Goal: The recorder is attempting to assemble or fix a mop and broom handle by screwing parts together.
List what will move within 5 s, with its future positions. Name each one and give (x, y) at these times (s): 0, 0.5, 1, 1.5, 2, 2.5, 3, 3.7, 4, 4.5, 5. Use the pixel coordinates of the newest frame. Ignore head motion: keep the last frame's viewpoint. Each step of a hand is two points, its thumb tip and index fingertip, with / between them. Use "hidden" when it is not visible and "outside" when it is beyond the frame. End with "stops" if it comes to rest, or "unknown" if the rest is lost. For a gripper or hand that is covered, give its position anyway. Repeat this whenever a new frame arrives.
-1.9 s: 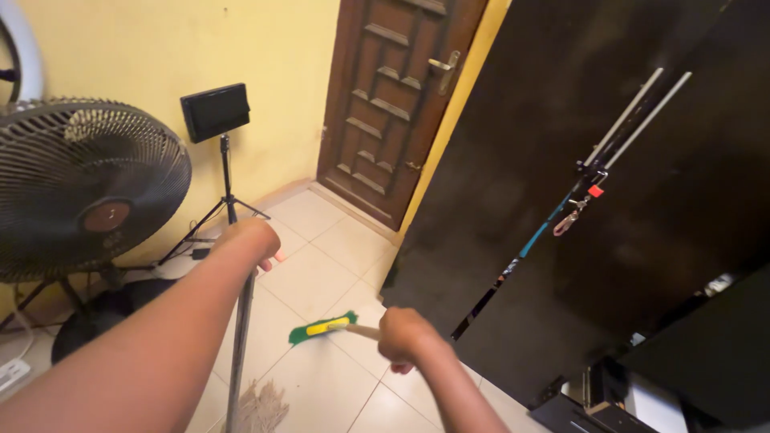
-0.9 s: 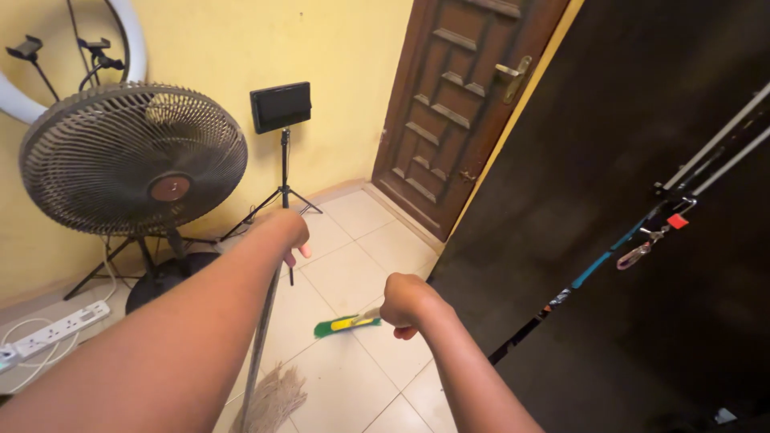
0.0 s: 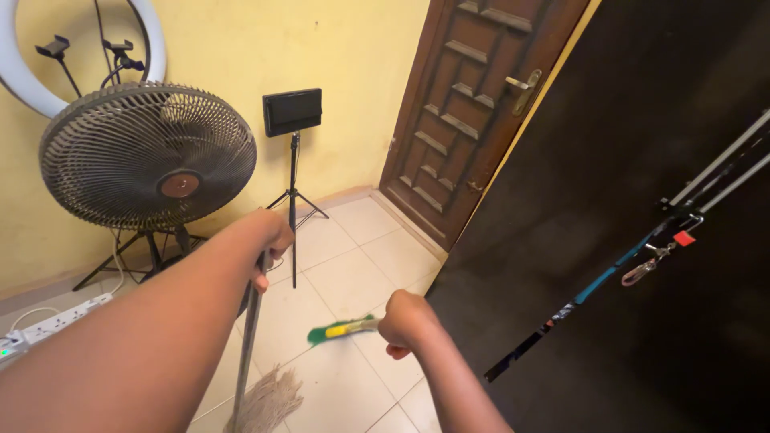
green and yellow broom: (353, 327) (333, 324) (322, 331) (322, 314) (320, 309) (313, 313) (309, 325) (310, 332) (313, 324) (307, 323) (297, 330)
string mop with metal handle: (247, 349) (246, 351) (247, 347) (253, 348) (256, 348) (243, 353) (206, 359) (210, 367) (216, 369) (216, 371) (215, 379)
left hand: (277, 253)/(276, 256) (261, 249)/(266, 261) (268, 257)/(264, 253) (278, 256)/(280, 260) (288, 260)/(286, 261) (262, 255)/(250, 267) (186, 235)/(149, 233) (180, 220)/(199, 223) (182, 222)/(199, 225) (189, 222)/(209, 223) (192, 223)/(207, 227)
right hand: (394, 323)/(392, 329) (377, 322)/(376, 328) (374, 329)/(372, 324) (379, 336)/(376, 333) (375, 333)/(371, 331) (370, 343)/(367, 339) (371, 306)/(370, 315) (362, 323)/(365, 325) (381, 328)/(372, 328) (365, 335)/(360, 337) (350, 349)/(346, 352)

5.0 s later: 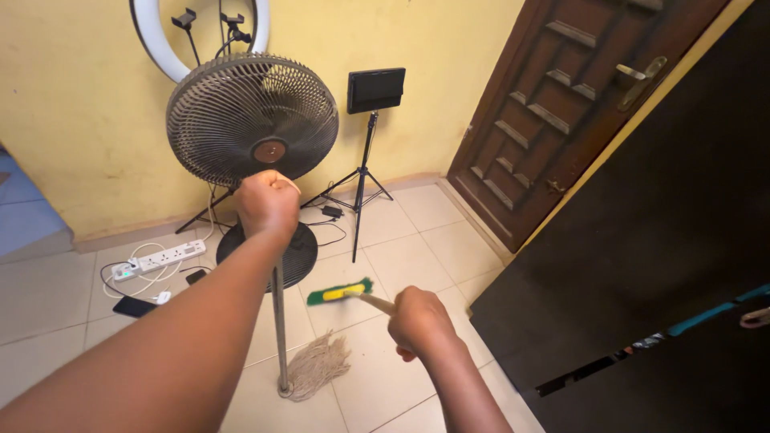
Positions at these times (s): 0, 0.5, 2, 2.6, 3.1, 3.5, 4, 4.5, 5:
green and yellow broom: (356, 295) (349, 296) (353, 303) (347, 310) (348, 307) (337, 323) (335, 341) (352, 368) outside
string mop with metal handle: (280, 325) (278, 329) (281, 331) (275, 334) (274, 327) (265, 349) (270, 376) outside (321, 340)
left hand: (278, 184)/(288, 189) (276, 184)/(287, 189) (283, 186)/(291, 194) (281, 192)/(294, 199) (275, 192)/(289, 197) (287, 211)/(297, 220) (311, 238)/(309, 253) (306, 269)/(307, 279) (333, 348)/(335, 350)
right hand: (403, 321)/(398, 324) (394, 329)/(390, 329) (411, 331)/(408, 334) (408, 342)/(408, 341) (408, 340)/(407, 340) (402, 360)/(403, 366) (401, 397)/(400, 388) (423, 416)/(416, 403) outside

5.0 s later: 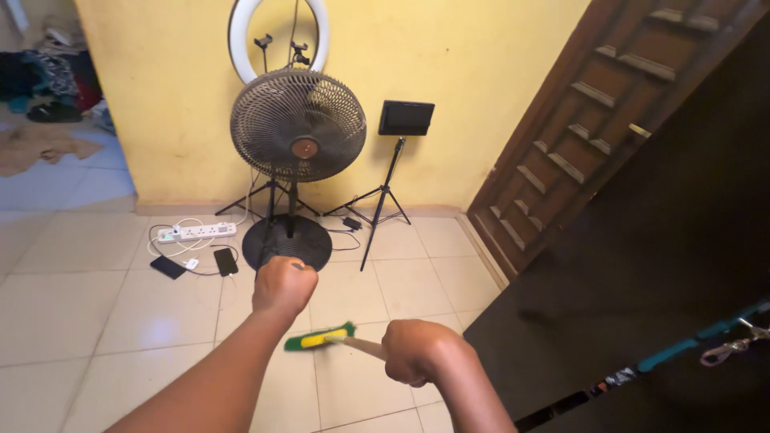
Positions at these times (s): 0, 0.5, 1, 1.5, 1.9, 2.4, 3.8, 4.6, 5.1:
green and yellow broom: (339, 339) (319, 348) (313, 361) (281, 367) (252, 354) (246, 344) (281, 358) (297, 367) (307, 382)
string mop with metal handle: (296, 266) (260, 279) outside outside outside (182, 245) outside outside outside
left hand: (303, 273)/(306, 279) (269, 279)/(270, 283) (253, 279)/(256, 283) (244, 266)/(245, 271) (197, 251)/(200, 254) (193, 245)/(196, 251) (227, 282)/(229, 289) (190, 331)/(196, 340) (186, 361)/(195, 374)
right hand: (412, 370)/(404, 370) (389, 397)/(383, 391) (387, 391)/(376, 383) (361, 381)/(345, 376) (338, 368)/(325, 363) (329, 358)/(312, 352) (348, 379)/(341, 375) (366, 397)/(353, 387) (373, 407)/(361, 396)

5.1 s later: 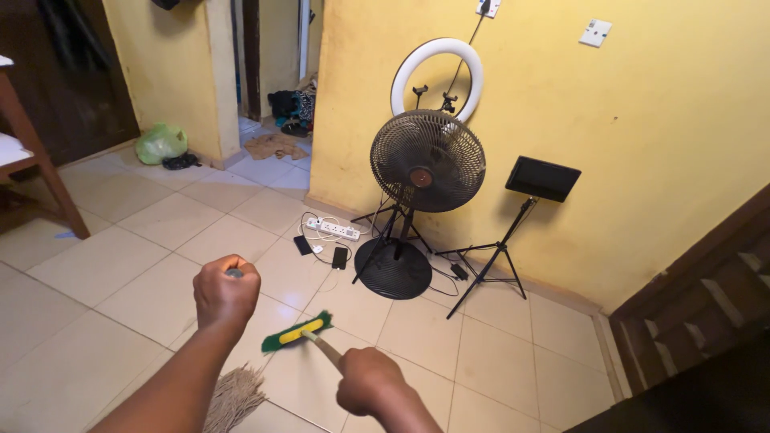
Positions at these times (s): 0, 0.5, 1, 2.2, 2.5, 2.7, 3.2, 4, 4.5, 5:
green and yellow broom: (310, 336) (303, 332) (276, 330) (228, 283) (225, 276) (220, 284) (224, 281) (217, 279) (215, 279) (210, 281)
string mop with metal handle: (233, 397) (226, 399) (219, 391) (152, 325) (153, 324) (152, 328) (191, 348) (196, 345) (193, 340) (151, 333)
left hand: (241, 266)/(243, 279) (231, 265)/(233, 276) (214, 248)/(219, 259) (157, 204)/(163, 216) (156, 200)/(162, 213) (162, 200)/(168, 213) (170, 202)/(175, 215) (171, 196)/(179, 207) (150, 195)/(157, 207) (144, 196)/(154, 209)
right hand: (350, 391)/(350, 381) (343, 385)/(341, 373) (327, 353)/(325, 350) (272, 293)/(278, 295) (274, 307)/(276, 300) (278, 289)/(283, 286) (281, 283)/(283, 281) (274, 274)/(280, 270) (263, 276)/(270, 271) (266, 276)/(272, 271)

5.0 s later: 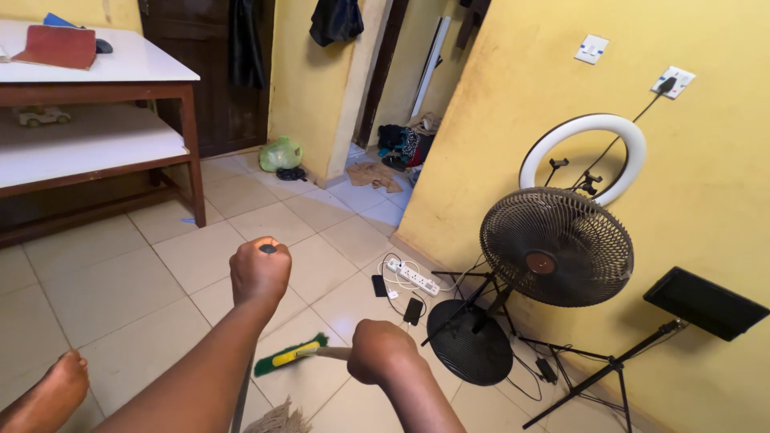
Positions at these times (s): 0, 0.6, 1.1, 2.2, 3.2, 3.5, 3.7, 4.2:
green and yellow broom: (308, 351) (302, 352) (300, 348) (297, 344) (290, 335) (298, 344) (300, 339) (302, 336)
string mop with metal handle: (242, 397) (271, 421) (271, 417) (267, 416) (268, 418) (272, 419) stops
left hand: (275, 247)/(279, 260) (283, 250)/(284, 263) (286, 250)/(291, 260) (287, 250)/(291, 260) (283, 250)/(284, 262) (288, 249)/(290, 260) (296, 250)/(298, 262) (284, 243)/(287, 252)
right hand: (364, 365)/(369, 357) (360, 368)/(365, 361) (359, 370)/(360, 363) (349, 368)/(353, 360) (340, 384)/(342, 372) (361, 370)/(361, 363) (348, 382)/(350, 371) (350, 365)/(350, 355)

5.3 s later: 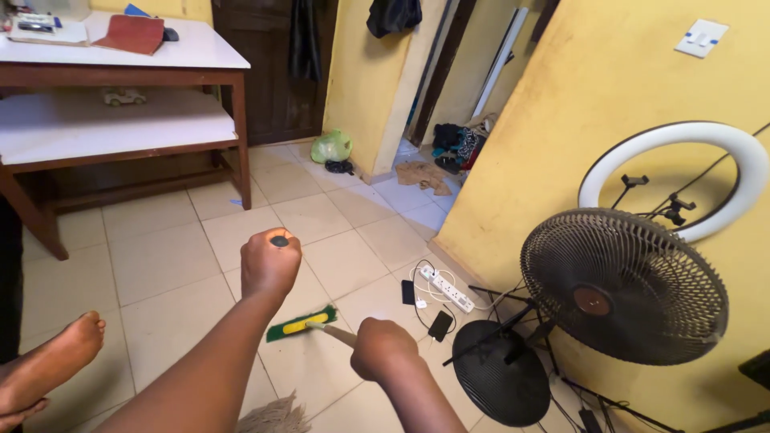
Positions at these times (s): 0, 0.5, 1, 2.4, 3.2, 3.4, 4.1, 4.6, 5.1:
green and yellow broom: (318, 325) (328, 328) (326, 326) (302, 281) (309, 289) (311, 290) (307, 273) (318, 272) (323, 276)
string mop with metal handle: (273, 417) (284, 425) (288, 419) (247, 320) (255, 362) (258, 363) (240, 322) (259, 350) (264, 354)
left hand: (289, 239)/(292, 250) (287, 246)/(295, 256) (301, 249)/(307, 258) (303, 208)/(301, 221) (321, 204)/(320, 214) (328, 208)/(325, 220) (304, 196)/(302, 207) (327, 201)/(326, 212) (328, 203)/(327, 213)
right hand: (366, 356)/(370, 347) (371, 360)/(372, 350) (374, 342)/(374, 336) (324, 323)/(331, 319) (345, 334)/(343, 326) (349, 327)/(345, 327) (353, 299)/(351, 305) (350, 294)/(346, 298) (344, 303)/(348, 297)

